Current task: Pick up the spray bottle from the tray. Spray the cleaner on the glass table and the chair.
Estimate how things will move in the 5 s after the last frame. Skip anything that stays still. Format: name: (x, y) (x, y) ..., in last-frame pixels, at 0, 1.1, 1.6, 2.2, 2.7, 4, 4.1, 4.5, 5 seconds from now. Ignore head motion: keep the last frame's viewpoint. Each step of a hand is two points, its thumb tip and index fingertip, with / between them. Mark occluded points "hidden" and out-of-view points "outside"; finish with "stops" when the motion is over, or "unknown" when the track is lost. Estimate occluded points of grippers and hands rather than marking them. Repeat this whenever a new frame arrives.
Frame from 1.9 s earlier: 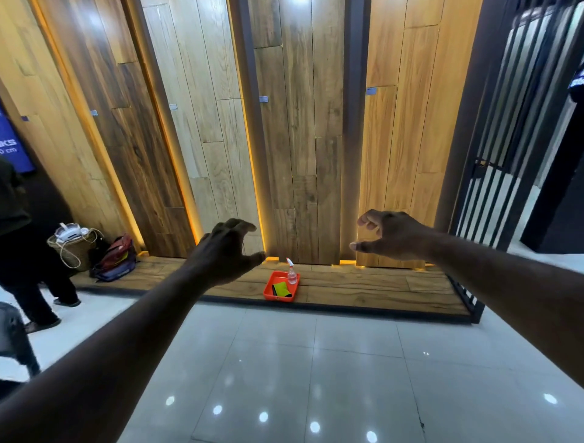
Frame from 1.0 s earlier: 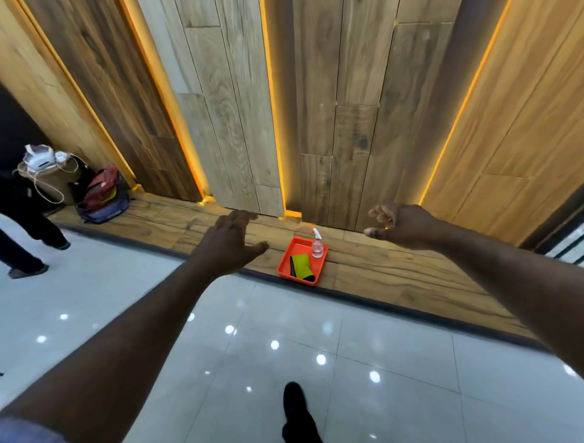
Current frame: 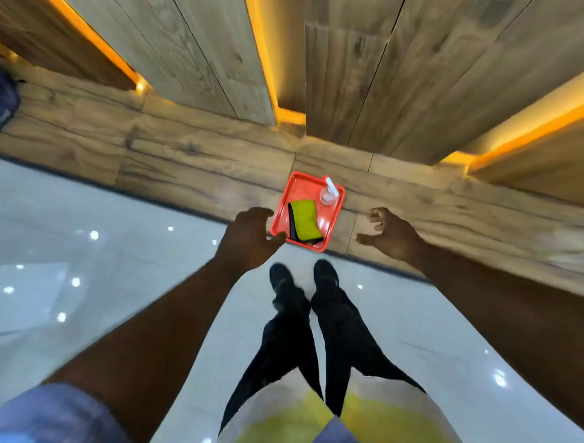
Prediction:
clear spray bottle with white trigger head and red nozzle: (329, 192) (323, 194) (219, 243) outside outside outside outside outside outside
left hand: (283, 235)/(268, 211) (282, 214)/(271, 207) (145, 308)/(119, 303) outside outside outside outside outside outside
right hand: (350, 240)/(369, 216) (320, 196)/(323, 191) (194, 261)/(192, 239) outside outside outside outside outside outside

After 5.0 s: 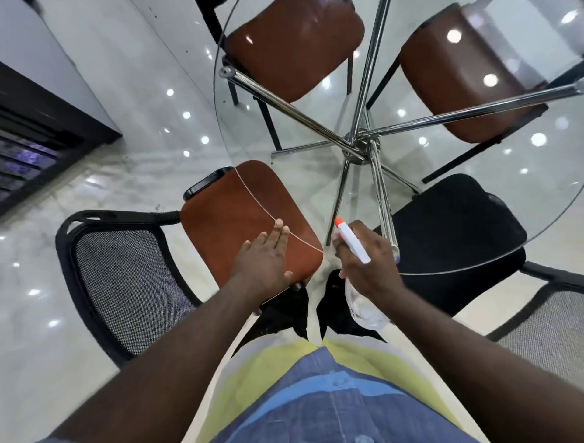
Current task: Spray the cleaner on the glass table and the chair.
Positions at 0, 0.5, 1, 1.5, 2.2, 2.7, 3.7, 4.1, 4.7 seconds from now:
clear spray bottle with white trigger head and red nozzle: (361, 281) (349, 265) (359, 248) (391, 252) (441, 286) (439, 319) (466, 333) (494, 339) (486, 320)
left hand: (293, 269)/(284, 222) (287, 263)/(285, 221) (292, 258)/(285, 220) (298, 260)/(287, 221) (313, 275)/(307, 231) (310, 279)/(307, 235) (360, 283)/(356, 249) (358, 279)/(348, 267) (354, 272)/(344, 263)
right hand: (337, 235)/(341, 243) (320, 217)/(328, 226) (334, 197)/(340, 208) (375, 197)/(380, 208) (428, 231)/(431, 242) (401, 269)/(409, 281) (443, 282)/(451, 295) (488, 281)/(487, 292) (475, 256)/(476, 271)

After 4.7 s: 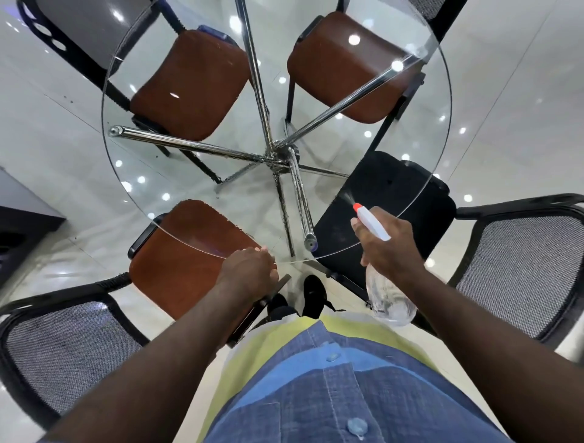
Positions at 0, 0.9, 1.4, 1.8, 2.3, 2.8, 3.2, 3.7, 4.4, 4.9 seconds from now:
clear spray bottle with white trigger head and red nozzle: (383, 271) (339, 274) (393, 297) (426, 271) (446, 267) (451, 303) outside outside outside outside
left hand: (271, 270)/(266, 265) (269, 289)/(273, 252) (278, 292)/(271, 273) (334, 274)/(324, 247) (338, 270)/(325, 242) (333, 277)/(332, 249) (485, 317)/(503, 267) outside outside outside
right hand: (357, 219)/(362, 231) (312, 224)/(315, 233) (383, 233)/(384, 234) (415, 214)/(415, 222) (406, 223)/(420, 235) (443, 256)/(445, 264) outside unknown

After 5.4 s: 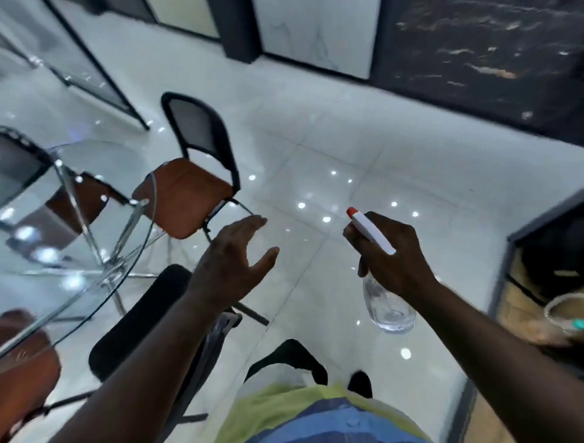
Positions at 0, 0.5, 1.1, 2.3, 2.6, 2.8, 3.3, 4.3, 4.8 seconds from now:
clear spray bottle with white trigger head and red nozzle: (383, 278) (271, 179) (204, 144) (143, 176) (138, 181) (138, 181) (156, 158) (127, 163) (143, 149)
left hand: (271, 249)/(259, 220) (194, 201)/(178, 190) (143, 184)/(120, 187) (157, 231)/(132, 251) (156, 231)/(133, 252) (155, 230)/(134, 253) (147, 220)/(131, 235) (151, 218)/(136, 229) (153, 217)/(137, 230)
right hand: (345, 222)/(351, 239) (233, 160)/(244, 166) (169, 149)/(175, 146) (122, 196)/(127, 192) (120, 203)/(124, 198) (125, 201)/(123, 193) (140, 178)/(142, 175) (101, 177)/(106, 174) (117, 160)/(121, 160)

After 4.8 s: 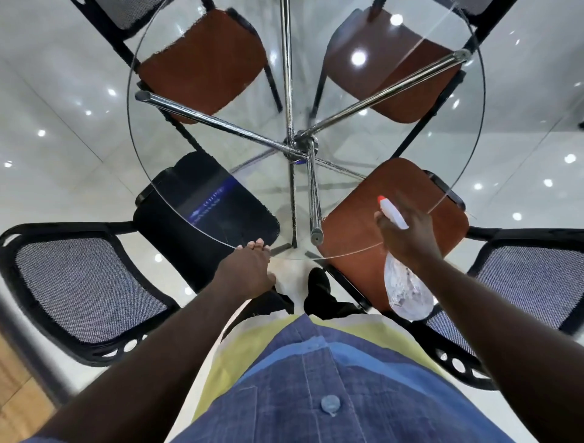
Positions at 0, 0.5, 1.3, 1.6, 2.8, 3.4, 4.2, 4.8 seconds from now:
clear spray bottle with white trigger head and red nozzle: (402, 262) (408, 300) (292, 254) (262, 240) (457, 254) (420, 205) (430, 277) outside
left hand: (274, 271)/(267, 240) (276, 274)/(267, 241) (220, 273)/(207, 238) (210, 266)/(200, 232) (334, 222)/(333, 188) (330, 221)/(324, 188) (330, 234)/(335, 196) (419, 306)/(457, 251)
right hand: (384, 215)/(385, 220) (376, 253)/(378, 261) (255, 220)/(262, 223) (227, 205)/(235, 211) (438, 200)/(441, 214) (398, 164)/(404, 177) (431, 220)/(430, 227) outside

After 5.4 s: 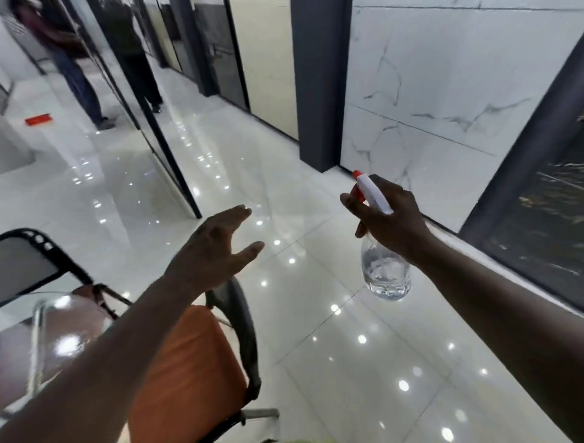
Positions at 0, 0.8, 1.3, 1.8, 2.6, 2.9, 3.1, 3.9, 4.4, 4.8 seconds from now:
clear spray bottle with white trigger head and red nozzle: (382, 242) (307, 133) (242, 115) (163, 145) (70, 193) (50, 218) (37, 235) (8, 256) (7, 263) (3, 273)
left hand: (262, 242)/(248, 205) (245, 145)/(234, 131) (197, 139)/(178, 133) (126, 175)/(102, 182) (61, 223)/(35, 239) (65, 250)/(49, 273) (61, 263)/(58, 290) (79, 276)/(70, 301) (79, 275)/(69, 301) (76, 282)/(70, 306)
right hand: (344, 192)/(359, 202) (284, 106)/(290, 115) (217, 104)/(221, 105) (130, 144)/(132, 147) (46, 209)/(45, 206) (29, 239)/(31, 238) (22, 259)/(24, 252) (5, 273)/(12, 270) (5, 277)/(18, 283) (3, 293)/(7, 294)

